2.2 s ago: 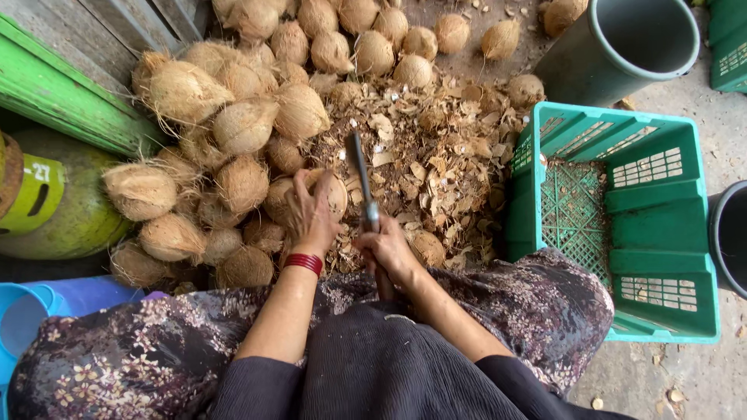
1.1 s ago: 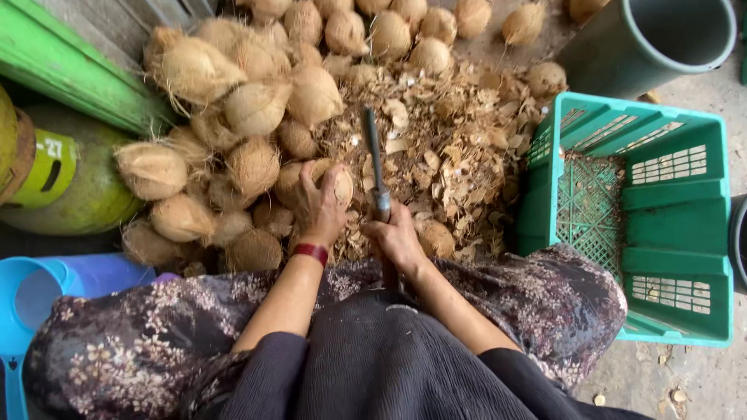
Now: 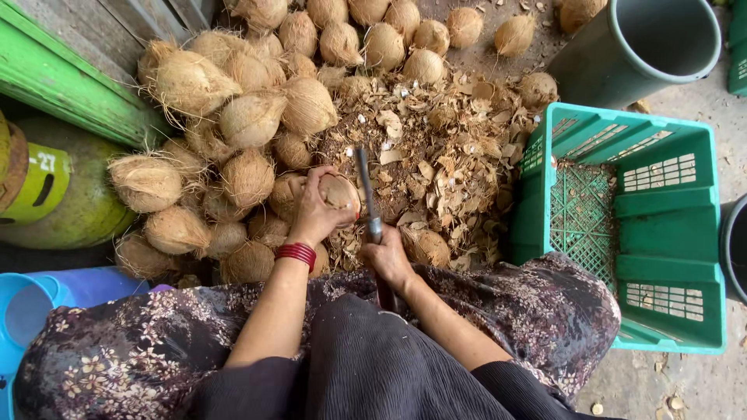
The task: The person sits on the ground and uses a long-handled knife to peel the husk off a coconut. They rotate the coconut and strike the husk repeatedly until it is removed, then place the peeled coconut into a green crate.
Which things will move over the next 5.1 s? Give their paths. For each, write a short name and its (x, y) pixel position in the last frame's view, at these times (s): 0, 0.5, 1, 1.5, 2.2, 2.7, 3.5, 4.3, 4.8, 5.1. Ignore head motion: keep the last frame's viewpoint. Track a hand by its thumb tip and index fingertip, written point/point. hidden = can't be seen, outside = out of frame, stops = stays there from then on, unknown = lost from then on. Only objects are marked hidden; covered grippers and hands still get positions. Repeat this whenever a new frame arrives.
long-handled knife: (373, 224) (372, 216) (370, 219) (373, 216) (362, 230) (363, 224) (370, 228) (354, 228) (379, 223) (368, 233)
partly peeled coconut: (336, 199) (326, 196) (325, 197) (324, 198) (321, 197) (320, 196) (319, 195) (319, 199) (327, 201) (325, 200)
left hand: (355, 218)/(329, 170) (342, 221)/(321, 169) (341, 218)/(324, 167) (341, 219)/(322, 167) (341, 219)/(319, 164) (335, 225)/(325, 165) (333, 227)/(324, 162) (343, 229)/(314, 168) (349, 225)/(329, 175) (346, 228)/(325, 174)
right hand: (361, 248)/(368, 245) (363, 245)/(370, 241) (361, 248)/(365, 243) (364, 248)/(367, 245) (353, 258)/(358, 251) (352, 251)/(356, 244) (358, 256)/(365, 254) (349, 258)/(352, 253) (367, 252)/(373, 247) (356, 261)/(359, 256)

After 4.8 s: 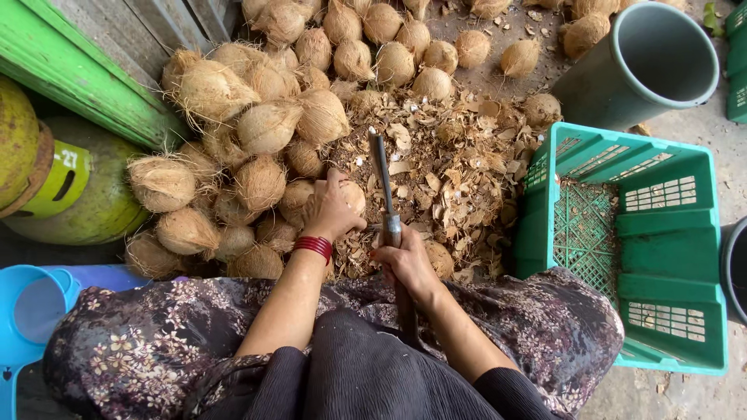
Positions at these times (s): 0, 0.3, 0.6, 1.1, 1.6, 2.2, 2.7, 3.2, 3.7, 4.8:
long-handled knife: (391, 224) (379, 234) (383, 231) (388, 226) (384, 232) (377, 231) (378, 231) (375, 226) (378, 232) (382, 237)
partly peeled coconut: (341, 202) (339, 201) (345, 199) (344, 189) (345, 199) (339, 196) (338, 198) (338, 199) (338, 202) (316, 188)
left hand: (361, 226)/(344, 177) (358, 228)/(340, 176) (362, 226)/(349, 176) (357, 223)/(346, 170) (361, 220)/(345, 174) (363, 219)/(339, 172) (362, 222)/(336, 174) (358, 224)/(333, 175) (359, 221)/(333, 173) (331, 206)/(308, 164)
right hand: (378, 251)/(385, 246) (367, 261)/(369, 255) (373, 251)/(375, 247) (379, 256)/(372, 232) (370, 251)/(373, 245) (362, 253)/(367, 252) (364, 255)/(367, 251) (362, 254)/(363, 250) (365, 255)/(368, 255) (383, 270)/(382, 265)

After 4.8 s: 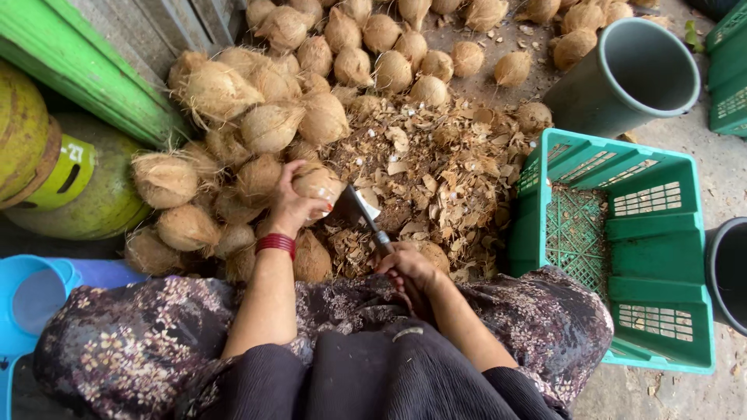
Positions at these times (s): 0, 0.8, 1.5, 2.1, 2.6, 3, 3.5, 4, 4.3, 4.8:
partly peeled coconut: (316, 188) (334, 193) (329, 197) (339, 194) (334, 201) (334, 201) (332, 199) (337, 203) (333, 200) (332, 195)
left hand: (331, 206)/(308, 165) (348, 219)/(339, 176) (336, 211)/(307, 175) (354, 220)/(342, 171) (334, 221)/(335, 176) (341, 216)/(337, 174) (338, 223)/(334, 183) (344, 227)/(340, 173) (349, 221)/(334, 173) (347, 221)/(339, 173)
right hand: (382, 269)/(381, 264) (366, 251)/(370, 249) (374, 256)/(378, 253) (371, 255)/(376, 253) (357, 253)/(363, 248) (365, 256)/(365, 254) (361, 258)/(364, 251) (372, 263)/(378, 258) (370, 261)/(375, 258) (368, 253)/(371, 250)

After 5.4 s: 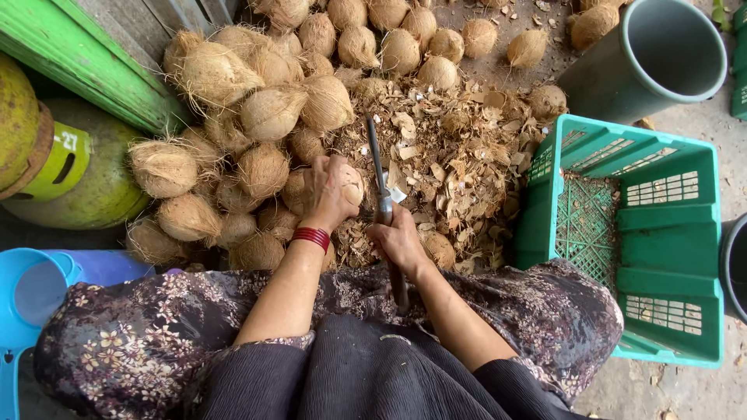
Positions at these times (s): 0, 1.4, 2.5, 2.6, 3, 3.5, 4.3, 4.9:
long-handled knife: (384, 205) (372, 228) (374, 223) (384, 215) (381, 220) (385, 207) (368, 217) (376, 218)
left hand: (351, 210)/(343, 165) (353, 178)/(343, 160) (366, 197)/(360, 164) (358, 205)/(350, 162) (357, 210)/(346, 162) (352, 201)/(329, 160) (340, 200)/(328, 155) (344, 202)/(338, 161)
right hand: (374, 235)/(381, 230) (368, 245)/(365, 235) (366, 252)/(368, 246) (379, 241)/(379, 235) (375, 246)/(377, 243) (371, 232)/(380, 233) (360, 239)/(363, 234) (358, 241)/(364, 238)

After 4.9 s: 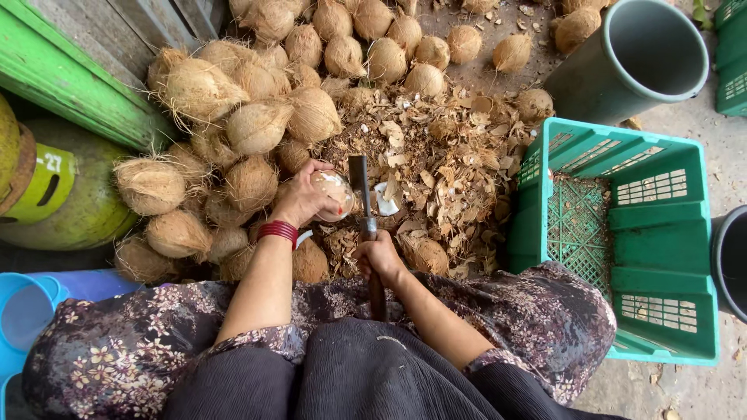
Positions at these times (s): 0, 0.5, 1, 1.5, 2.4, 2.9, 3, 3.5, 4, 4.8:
left hand: (338, 211)/(330, 170) (342, 214)/(332, 173) (354, 211)/(331, 173) (353, 214)/(325, 178) (316, 187)/(299, 181) (331, 197)/(320, 165) (349, 219)/(327, 172) (354, 220)/(331, 176) (352, 189)/(324, 170) (336, 180)/(335, 176)
right hand: (353, 249)/(359, 247) (354, 250)/(360, 249) (362, 253)/(362, 246) (356, 256)/(362, 251) (362, 264)/(368, 261) (367, 258)/(373, 255) (367, 259)/(372, 256) (361, 253)/(365, 247) (365, 260)/(369, 253) (367, 245)/(373, 241)

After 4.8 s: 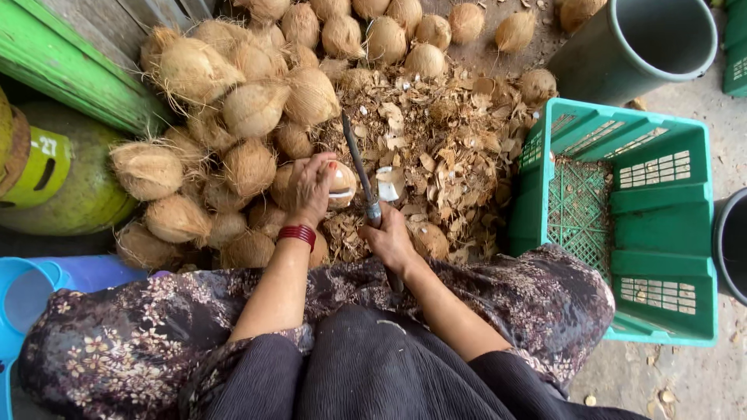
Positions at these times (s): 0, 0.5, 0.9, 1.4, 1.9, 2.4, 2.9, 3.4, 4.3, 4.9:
left hand: (332, 170)/(330, 165) (319, 169)/(311, 155) (317, 165)/(310, 158) (338, 174)/(329, 161) (347, 182)/(346, 174) (351, 180)/(335, 164) (350, 196)/(312, 145) (347, 199)/(315, 159) (349, 200)/(326, 161) (350, 197)/(322, 160)
right hand: (364, 234)/(369, 230) (367, 242)/(373, 237) (361, 252)/(367, 246) (357, 240)/(362, 235) (354, 244)/(354, 236) (364, 229)/(366, 228) (356, 250)/(360, 245) (360, 251)/(367, 245) (366, 241)/(371, 236) (356, 235)/(364, 239)

